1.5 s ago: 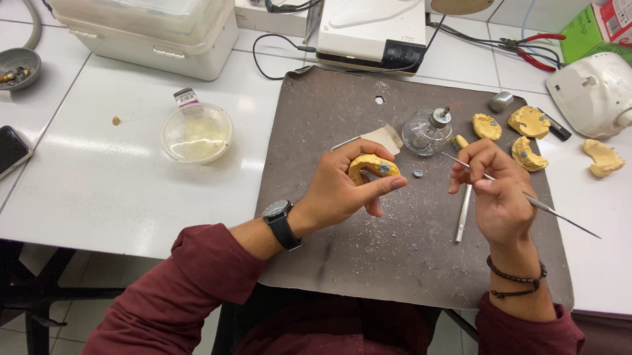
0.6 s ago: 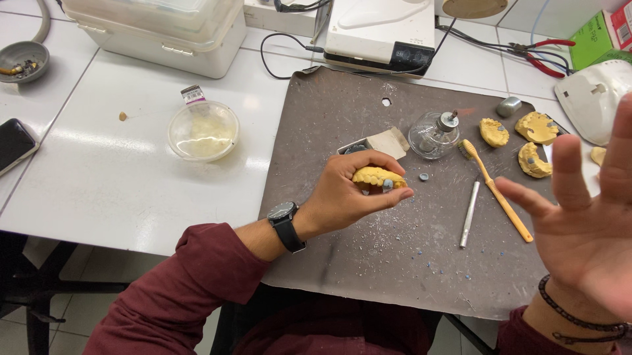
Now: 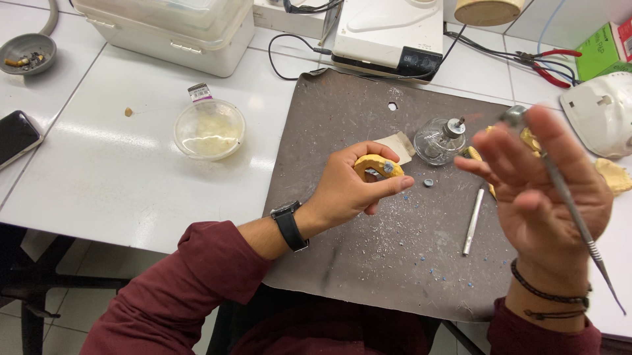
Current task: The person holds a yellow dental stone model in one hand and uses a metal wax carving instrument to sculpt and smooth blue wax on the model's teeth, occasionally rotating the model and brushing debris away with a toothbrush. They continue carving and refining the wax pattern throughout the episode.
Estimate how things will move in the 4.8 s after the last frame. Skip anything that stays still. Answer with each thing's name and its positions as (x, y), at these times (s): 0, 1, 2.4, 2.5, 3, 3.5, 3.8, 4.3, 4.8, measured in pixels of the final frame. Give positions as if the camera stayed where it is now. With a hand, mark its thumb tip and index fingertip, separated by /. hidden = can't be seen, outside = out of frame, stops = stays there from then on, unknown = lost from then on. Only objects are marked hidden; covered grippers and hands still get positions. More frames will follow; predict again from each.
yellow dental stone model with blue wax: (377, 165) (381, 174) stops
metal wax carving instrument: (574, 212) (476, 222) (474, 226) (474, 230) stops
left hand: (407, 183)/(399, 163) (409, 196)/(396, 173) (404, 199)/(391, 175) (405, 199)/(391, 176) (405, 200)/(392, 175) stops
right hand: (530, 194)/(539, 110) (413, 188)/(422, 185) (408, 190)/(418, 197) (408, 189)/(419, 197) (408, 190)/(419, 194) (406, 194)/(417, 201) (405, 193)/(416, 200) (404, 193)/(416, 199) (411, 191)/(423, 194)

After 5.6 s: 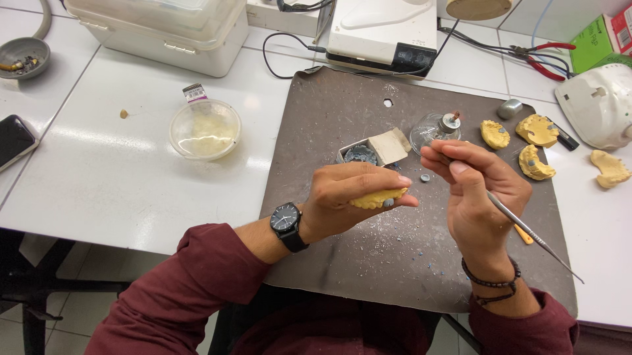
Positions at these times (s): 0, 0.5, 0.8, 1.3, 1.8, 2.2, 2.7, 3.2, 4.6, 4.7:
yellow dental stone model with blue wax: (378, 198) (381, 172) (382, 174) (395, 150) (396, 162) (397, 169) (396, 171) (397, 166) (391, 158) (391, 158)
metal wax carving instrument: (510, 215) (468, 236) (466, 250) (504, 230) (488, 205) (484, 214) (488, 217) (477, 232) (460, 222) (460, 222)
left hand: (405, 213)/(407, 181) (401, 189)/(406, 155) (396, 189)/(405, 162) (390, 169)/(397, 120) (402, 193)/(398, 136) (404, 198)/(401, 140) (405, 201)/(405, 142) (402, 194)/(403, 136) (395, 184)/(397, 135) (392, 185)/(393, 135)
right hand: (461, 160)/(449, 144) (453, 201)/(425, 184) (446, 203)/(421, 196) (488, 176)/(434, 171) (437, 171)/(440, 166) (430, 177)/(438, 174) (431, 181)/(439, 182) (419, 184)/(430, 188) (405, 179)/(412, 177) (405, 181)/(412, 180)

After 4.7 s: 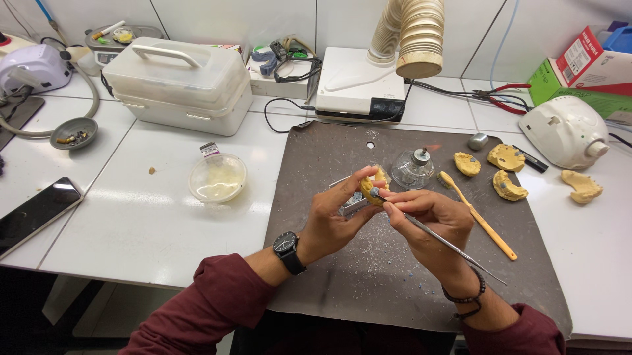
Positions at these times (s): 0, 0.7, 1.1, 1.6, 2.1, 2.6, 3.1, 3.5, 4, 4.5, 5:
yellow dental stone model with blue wax: (374, 187) (373, 192) (374, 191) (374, 193) (373, 192) (375, 196) (364, 200) (369, 210) stops
metal wax carving instrument: (441, 240) (443, 242) (444, 244) (444, 245) (442, 247) (449, 244) (463, 244) (447, 248) (438, 250) stops
left hand: (379, 212)/(373, 167) (381, 215)/(369, 169) (380, 216)/(369, 170) (380, 216)/(370, 172) (379, 215)/(368, 171) (383, 221)/(370, 172) (350, 196)/(385, 181) (357, 188)/(389, 202) (356, 185)/(385, 200) (356, 188)/(384, 203) (363, 191)/(393, 186)
right hand: (389, 206)/(395, 205) (392, 207)/(399, 206) (391, 208)/(396, 208) (393, 208)/(399, 206) (390, 210)/(395, 210) (401, 207)/(408, 207) (413, 195)/(416, 188) (390, 212)/(397, 211) (387, 216)/(395, 216) (394, 216)/(402, 214) (396, 212)/(404, 207)

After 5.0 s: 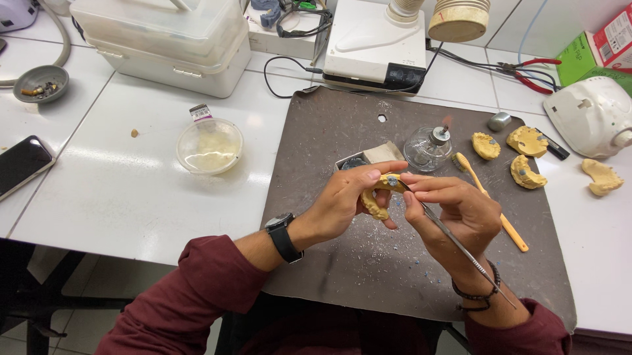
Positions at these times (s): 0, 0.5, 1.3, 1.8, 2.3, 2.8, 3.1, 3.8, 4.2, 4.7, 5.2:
yellow dental stone model with blue wax: (380, 190) (378, 189) (386, 188) (375, 178) (371, 187) (372, 190) (371, 186) (372, 182) (375, 184) (372, 199) (371, 197)
metal wax carving instrument: (457, 244) (453, 244) (463, 246) (472, 254) (472, 254) (472, 254) (472, 254) (472, 252) (513, 225) (575, 225) (443, 238)
yellow toothbrush: (490, 200) (490, 200) (490, 200) (487, 199) (460, 209) (447, 208) (498, 195) (510, 215) stops
left hand: (372, 172)/(404, 167) (372, 169)/(402, 164) (372, 169)/(403, 175) (367, 170)/(390, 168) (394, 209)/(378, 180) (391, 213)/(378, 185) (398, 209)/(379, 182) (398, 203)/(390, 175) (400, 206)/(393, 178) (393, 218)/(388, 194) (399, 221)/(379, 190)
right hand: (407, 196)/(417, 192) (400, 198)/(408, 194) (426, 188)/(422, 174) (478, 207)/(486, 171) (464, 215)/(462, 200) (435, 216)/(440, 201) (492, 196)/(500, 190) (467, 243)/(475, 233) (509, 215)/(501, 202) (617, 200)/(526, 214) (394, 220)/(399, 209)

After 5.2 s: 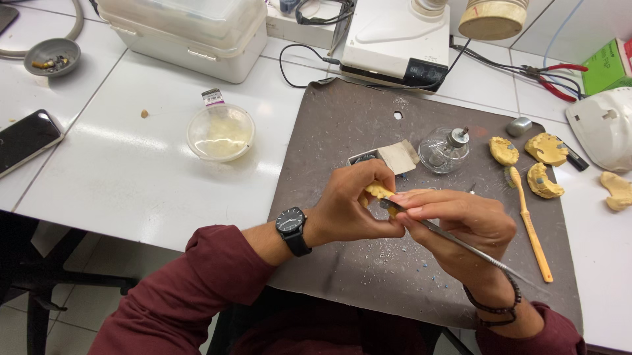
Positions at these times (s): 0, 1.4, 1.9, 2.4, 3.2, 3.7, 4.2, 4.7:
yellow dental stone model with blue wax: (382, 196) (384, 195) (383, 195) (384, 194) (385, 190) (386, 188) (390, 182) (387, 182)
metal wax carving instrument: (464, 247) (466, 256) (463, 256) (465, 257) (459, 263) (449, 258) (457, 245) (449, 245)
left hand: (409, 223)/(390, 190) (406, 216)/(389, 184) (409, 218)/(388, 185) (409, 216)/(387, 184) (406, 207)/(387, 179) (411, 208)/(388, 177) (411, 198)/(395, 172) (408, 196)/(394, 175)
right hand: (404, 221)/(410, 211) (406, 210)/(416, 211) (404, 211)/(415, 212) (406, 210)/(416, 211) (400, 210)/(409, 210) (401, 207)/(410, 206) (413, 195)/(422, 194) (405, 197)/(415, 195)

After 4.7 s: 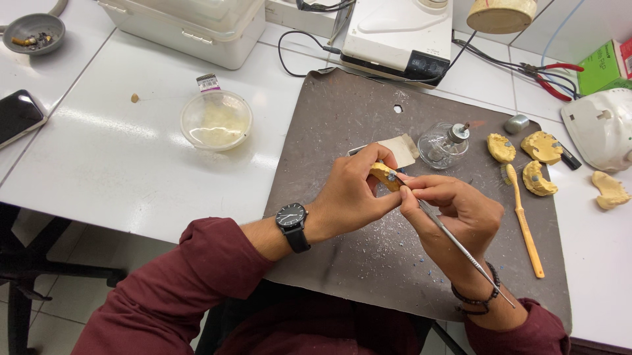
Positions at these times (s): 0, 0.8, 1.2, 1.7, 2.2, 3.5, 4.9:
yellow dental stone model with blue wax: (386, 177) (390, 192) (389, 188) (382, 197) (393, 187) (387, 176) (385, 179)
metal wax carving instrument: (454, 241) (476, 240) (452, 251) (523, 245) (495, 234) (476, 212) (463, 223)
left hand: (407, 191)/(393, 169) (406, 217)/(394, 181) (405, 209)/(390, 175) (410, 216)/(386, 180) (417, 209)/(404, 177) (406, 198)/(390, 176) (406, 197)/(389, 179)
right hand: (404, 192)/(414, 189) (422, 198)/(432, 193) (425, 187)/(411, 181) (486, 181)/(463, 167) (460, 177)/(457, 172) (417, 184)/(423, 172) (404, 186)/(410, 182)

